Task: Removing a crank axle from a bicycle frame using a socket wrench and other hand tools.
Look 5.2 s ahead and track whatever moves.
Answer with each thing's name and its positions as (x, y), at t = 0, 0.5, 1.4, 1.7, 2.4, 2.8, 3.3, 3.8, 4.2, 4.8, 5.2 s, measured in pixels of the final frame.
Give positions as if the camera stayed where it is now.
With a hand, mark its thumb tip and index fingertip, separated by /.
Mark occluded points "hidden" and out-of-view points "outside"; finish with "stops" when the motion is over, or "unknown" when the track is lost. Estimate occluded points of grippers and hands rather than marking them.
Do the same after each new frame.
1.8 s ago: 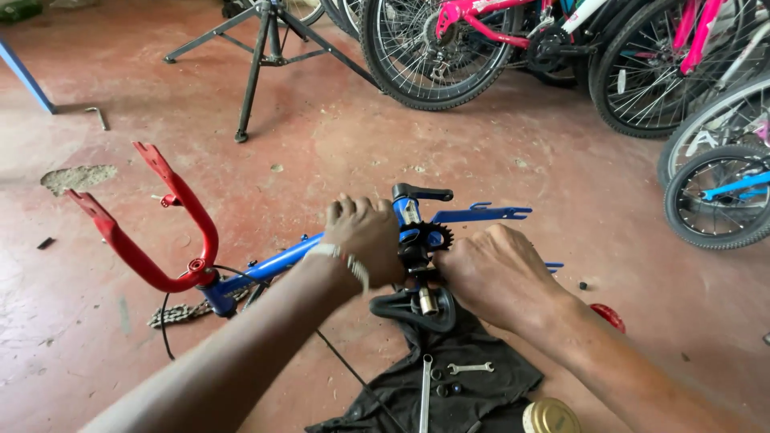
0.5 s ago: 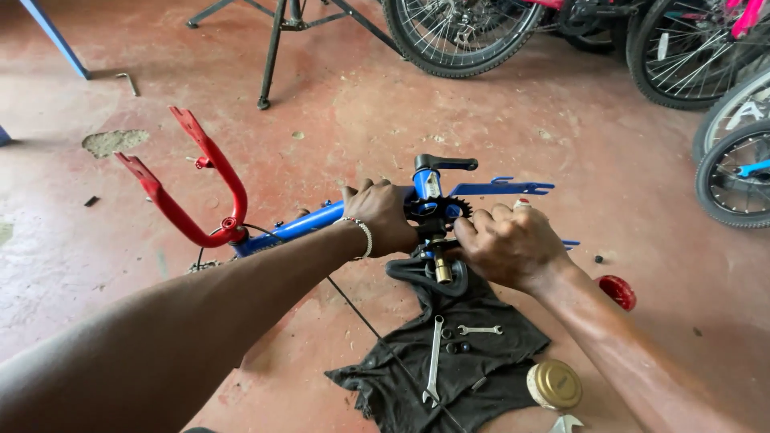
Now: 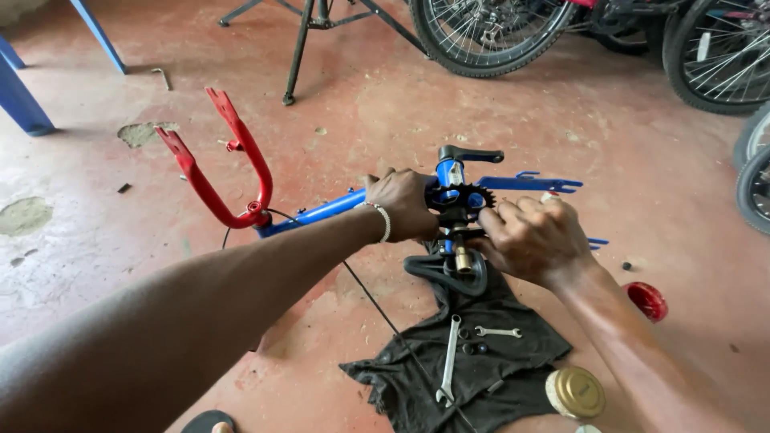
socket wrench with black handle: (467, 236) (465, 228) (460, 234) (431, 226) (482, 199) (412, 221) (411, 227) (455, 231) (417, 218) (421, 231) (457, 233)
blue bicycle frame with red fork: (351, 201) (353, 195) (347, 189) (336, 197) stops
black chainring with crank arms: (462, 202) (449, 199) (453, 187) stops
left hand: (434, 222)/(423, 216) (441, 237)/(430, 186) (436, 187)/(427, 190) (428, 191)/(431, 192) (427, 191)/(426, 190) (426, 188)/(424, 189) (426, 191)/(423, 190) (426, 189)/(425, 189) (419, 193)/(427, 189) stops
right hand: (465, 230)/(498, 221) (467, 233)/(481, 218) (459, 258)/(456, 247) (417, 276)/(423, 218) (433, 257)/(470, 192) (408, 274)/(415, 229) (415, 267)/(416, 237) (435, 260)/(465, 225) (420, 283)/(422, 224) (421, 278)/(430, 233) (434, 260)/(446, 233)

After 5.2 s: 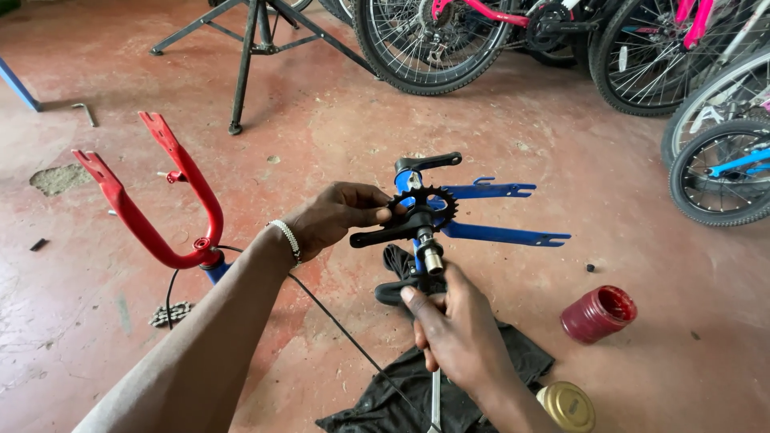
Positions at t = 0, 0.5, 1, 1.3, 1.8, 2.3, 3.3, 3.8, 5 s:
socket wrench with black handle: (432, 260) (430, 256) (430, 258) (431, 258) (433, 260) (423, 226) (431, 259) (464, 216) (465, 232)
right hand: (409, 294)/(420, 261) (410, 271)/(436, 237) (429, 266)/(425, 248) (444, 251)/(430, 244) (439, 276)/(440, 252) (380, 304)/(411, 225) (406, 290)/(410, 260) (395, 275)/(438, 207) (406, 275)/(437, 219)

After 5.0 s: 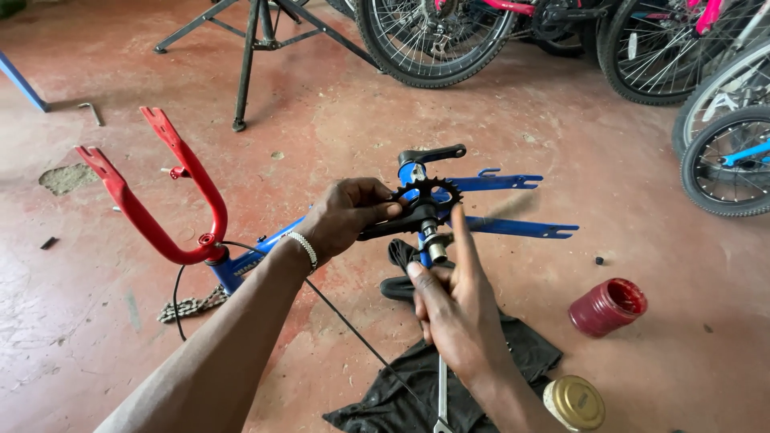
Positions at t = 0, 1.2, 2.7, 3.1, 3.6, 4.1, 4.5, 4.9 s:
socket wrench with black handle: (472, 226) (431, 251) (407, 247) (437, 263) (474, 217) (476, 223) (467, 207) (414, 260)
left hand: (396, 212)/(396, 208) (403, 218)/(397, 212) (376, 175)/(403, 205) (386, 211)/(400, 212) (386, 226)/(401, 209) stops
right hand: (412, 270)/(442, 213) (428, 257)/(426, 248) (381, 305)/(393, 230) (409, 283)/(441, 238) (405, 272)/(448, 207) (413, 263)/(451, 205) (399, 271)/(441, 203) (413, 284)/(404, 272)

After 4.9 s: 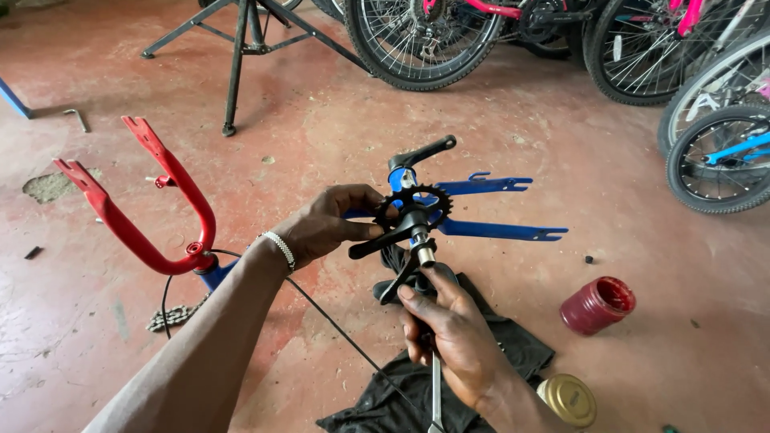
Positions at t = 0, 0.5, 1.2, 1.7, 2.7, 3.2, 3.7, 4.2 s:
socket wrench with black handle: (409, 269) (426, 268) (427, 276) (431, 276) (433, 272) (418, 240) (423, 232) (437, 213)
blue bicycle frame with red fork: (292, 227) (302, 234) (323, 229) (323, 229) (323, 229) (318, 231) (317, 228) (293, 235)
black chainring with crank arms: (413, 210) (418, 221) (417, 228) (421, 227) (421, 229) (418, 218) (414, 215) (411, 215)
left hand: (381, 235)/(391, 215) (393, 239)/(385, 230) (393, 233)/(404, 269) (399, 232)/(409, 267) (405, 226)/(381, 273) (405, 181)/(403, 212) (412, 244)/(447, 194) (442, 230)/(428, 212)
right hand: (408, 294)/(398, 281) (424, 284)/(417, 281) (433, 287)/(420, 278) (401, 290)/(411, 282) (413, 264)/(405, 280) (393, 256)/(423, 225) (401, 249)/(423, 226) (413, 239)/(429, 234)

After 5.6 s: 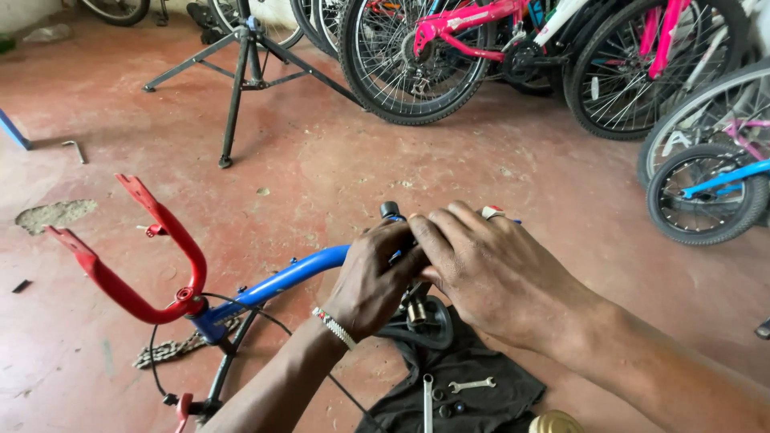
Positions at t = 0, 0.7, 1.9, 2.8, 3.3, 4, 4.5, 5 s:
socket wrench with black handle: (420, 295) (426, 322) (412, 304) (425, 306) (417, 304) (421, 315) (428, 324) (421, 314)
blue bicycle frame with red fork: (319, 260) (299, 289) (349, 250) (278, 282) (281, 282) (282, 287) (284, 291) (286, 280)
black chainring with crank arms: (407, 256) (407, 280) (404, 260) (405, 270) (399, 267) (403, 276) (407, 280) (401, 274)
left hand: (432, 248)/(422, 254) (414, 261)/(398, 266) (393, 297)/(375, 283) (378, 298)/(359, 262) (370, 305)/(363, 259) (368, 300)/(366, 284) (366, 308)/(366, 287) (367, 307)/(371, 255)
right hand: (427, 272)/(417, 215) (423, 263)/(447, 275) (437, 302)/(460, 293) (443, 300)/(458, 294) (431, 304)/(464, 292) (423, 312)/(451, 289) (421, 325)/(459, 312) (434, 322)/(470, 315)

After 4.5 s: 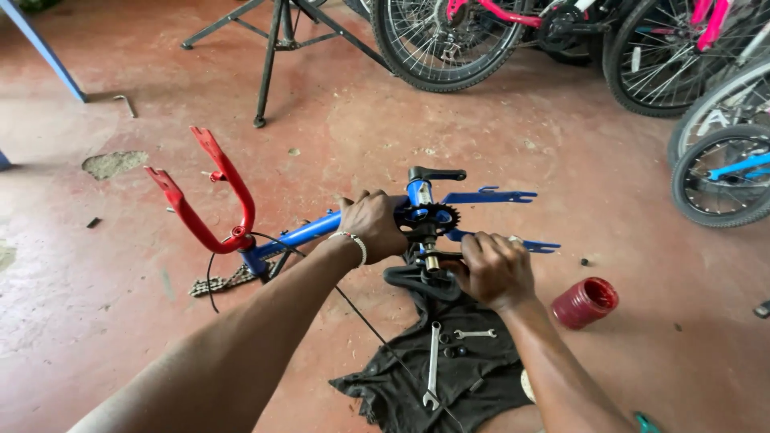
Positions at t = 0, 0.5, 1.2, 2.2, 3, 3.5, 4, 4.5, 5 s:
socket wrench with black handle: (443, 256) (437, 247) (451, 247) (447, 258) (447, 233) (451, 230) (451, 233) (456, 230) (459, 232)
blue bicycle frame with red fork: (330, 223) (329, 215) (330, 214) (334, 208) (329, 204) (344, 205) (347, 208) (331, 210) (321, 219)
black chainring with crank arms: (428, 220) (423, 215) (430, 214) (431, 214) (429, 204) (439, 203) (440, 211) (436, 204) (434, 208)
left hand: (395, 239)/(395, 224) (395, 240)/(400, 200) (394, 237)/(401, 191) (392, 227)/(398, 197) (422, 246)/(406, 186) (440, 207)/(439, 193) (434, 204)/(429, 200) (408, 216)/(397, 203) (421, 156)/(422, 148)
right hand: (437, 256)/(469, 249) (448, 253)/(477, 250) (456, 252)/(471, 234) (459, 243)/(465, 240) (463, 236)/(467, 243) (472, 222)/(471, 226) (473, 229)/(470, 229) (479, 229)/(472, 231) (481, 227)/(473, 228)

